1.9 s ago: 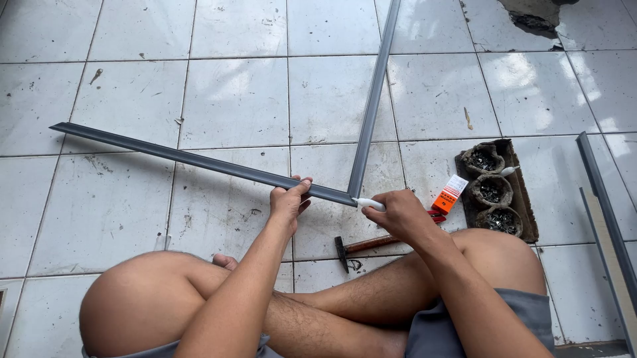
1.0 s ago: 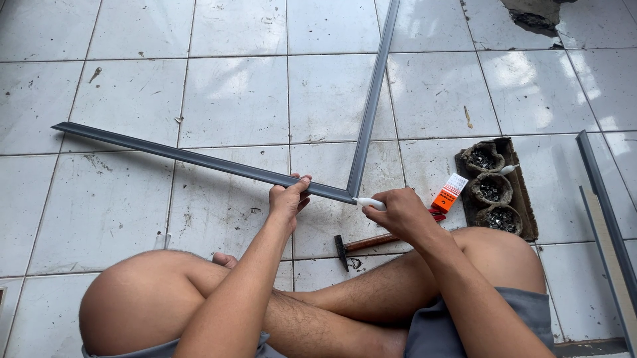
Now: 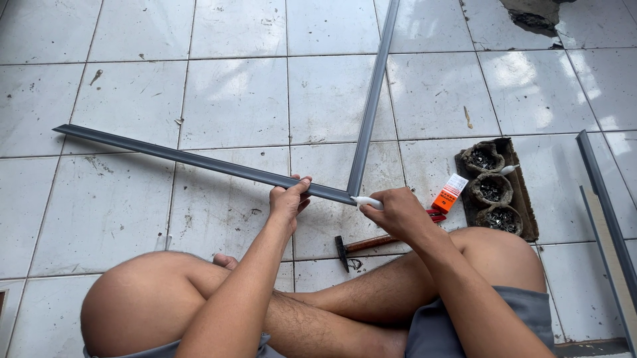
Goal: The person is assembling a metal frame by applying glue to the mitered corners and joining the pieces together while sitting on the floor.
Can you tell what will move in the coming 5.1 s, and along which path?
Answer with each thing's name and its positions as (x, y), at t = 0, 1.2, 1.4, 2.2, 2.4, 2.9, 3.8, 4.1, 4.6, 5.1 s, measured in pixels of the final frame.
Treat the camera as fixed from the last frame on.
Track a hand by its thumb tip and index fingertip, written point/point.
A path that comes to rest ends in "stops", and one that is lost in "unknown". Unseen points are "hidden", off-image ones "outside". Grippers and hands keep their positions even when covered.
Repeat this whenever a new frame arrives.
L-shaped joined frame piece: (352, 196) (354, 194) (356, 194) (356, 194) (358, 194) (368, 188) (356, 184) (350, 185) (333, 202) (347, 201)
small white glue bottle: (370, 202) (421, 168) stops
left hand: (311, 183)/(300, 178) (312, 182)/(301, 177) (313, 180)/(303, 176) (311, 177)/(302, 174) (312, 176)/(303, 173) (339, 174)/(339, 165) (339, 178)/(341, 170) (342, 185)/(341, 172) (324, 167)/(327, 163) (313, 162)/(308, 162)
right hand: (364, 208)/(366, 211) (354, 193)/(378, 180) (347, 185)/(370, 179) (384, 176)/(384, 181) (395, 168)/(374, 193) (349, 191)/(353, 176) (387, 185)/(377, 176) (384, 186)/(372, 177) (372, 190)/(358, 185) (376, 177)/(361, 172)

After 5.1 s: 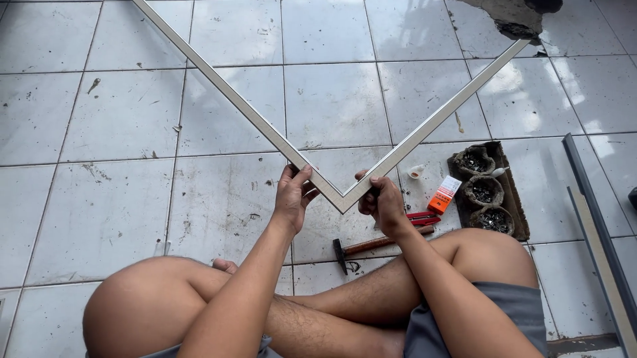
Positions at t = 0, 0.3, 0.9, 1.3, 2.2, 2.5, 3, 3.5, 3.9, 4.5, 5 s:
L-shaped joined frame piece: (343, 205) (340, 200) (339, 167) stops
long mitered frame strip: (616, 264) (616, 264) (616, 264) (616, 264) (616, 264) (616, 264) (616, 264) outside outside outside outside
left hand: (311, 168)/(305, 167) (306, 166)/(301, 166) (320, 171)/(307, 163) (319, 172)/(307, 153) (213, 261)/(195, 275) (213, 262)/(197, 274) (358, 288)/(352, 264) outside outside/(593, 357) outside/(634, 354) (525, 190)/(549, 210)
right hand: (372, 181)/(357, 176) (366, 172)/(353, 168) (366, 158)/(358, 161) (379, 159)/(372, 154) (455, 227)/(456, 227) (459, 228)/(461, 228) (560, 260)/(550, 249) outside outside outside outside

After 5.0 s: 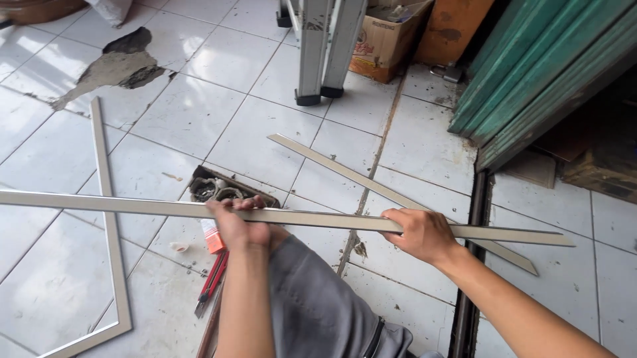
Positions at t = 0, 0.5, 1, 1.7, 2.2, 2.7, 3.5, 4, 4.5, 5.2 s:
long mitered frame strip: (249, 214) outside outside outside outside stops
short mitered frame strip: (398, 199) (398, 199) (398, 199) (398, 199) (398, 199) (402, 203) (395, 198) (293, 215) (41, 312) (18, 288)
left hand: (211, 204)/(229, 203) outside outside outside outside (338, 207)/(338, 202) (342, 216)/(354, 180) (154, 307)/(146, 287) outside outside/(98, 352)
right hand: (388, 229)/(384, 217) (160, 329)/(154, 306) outside outside (223, 215)/(224, 208) (362, 190)/(366, 176) (358, 192)/(369, 184) (268, 238)/(277, 217) (97, 326)/(84, 318) outside

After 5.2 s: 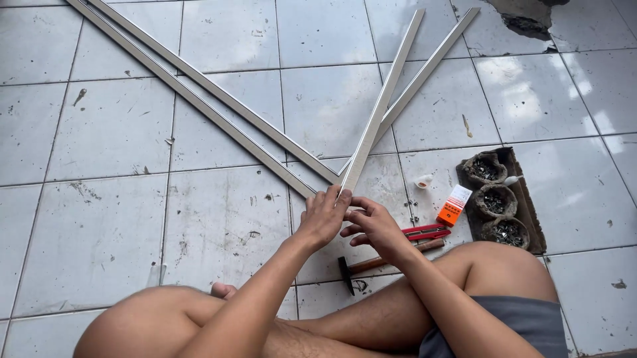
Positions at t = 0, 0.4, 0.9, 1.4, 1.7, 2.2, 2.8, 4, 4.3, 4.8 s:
long mitered frame strip: (184, 92) (179, 82) (200, 101) (210, 106) (212, 107) (216, 110) stops
short mitered frame strip: (382, 103) (406, 87) (437, 105) (423, 111) (424, 106) (419, 107) stops
left hand: (348, 185)/(342, 189) (313, 209)/(319, 185) (334, 214)/(335, 194) (335, 212)/(329, 182) (340, 215)/(336, 188) (342, 214)/(338, 184) (346, 218)/(338, 183) stops
right hand: (342, 211)/(340, 203) (372, 189)/(371, 184) (366, 197)/(369, 197) (362, 191)/(353, 183) (358, 193)/(349, 186) stops

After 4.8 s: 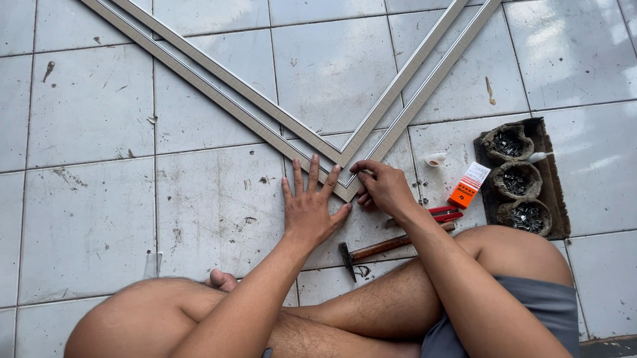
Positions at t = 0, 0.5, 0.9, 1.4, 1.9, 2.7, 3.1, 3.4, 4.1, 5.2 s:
small white glue bottle: (435, 160) (435, 160) (435, 160) (435, 160) (435, 160) (435, 160) (435, 160) (435, 160) (444, 162) (370, 203)
long mitered frame strip: (201, 86) (200, 85) (200, 86) (201, 87) (200, 87) (199, 87) (197, 85) (192, 81) (188, 77) (200, 90)
right hand: (363, 175)/(351, 173) (361, 175)/(351, 175) (361, 176)/(351, 175) (362, 175)/(351, 175) (360, 177)/(352, 175) (358, 178)/(350, 174) (358, 180)/(351, 172) (375, 178)/(372, 173) (436, 164)/(437, 155) (368, 213)/(368, 210)

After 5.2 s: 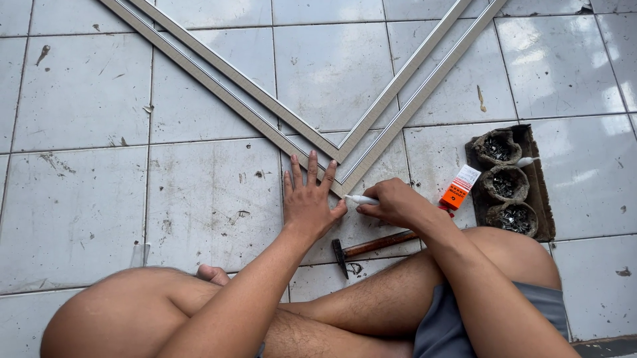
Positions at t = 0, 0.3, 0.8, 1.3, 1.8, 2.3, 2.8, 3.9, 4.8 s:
small white glue bottle: (365, 200) (364, 200) (365, 200) (364, 198) (364, 198) (364, 197) (368, 193) (427, 157) (427, 157)
right hand: (363, 209)/(363, 207) (361, 208)/(363, 208) (361, 208)/(363, 209) (360, 205)/(362, 208) (358, 204)/(363, 207) (358, 204)/(363, 206) (358, 198)/(364, 201) (360, 186)/(374, 179) (353, 190)/(366, 180)

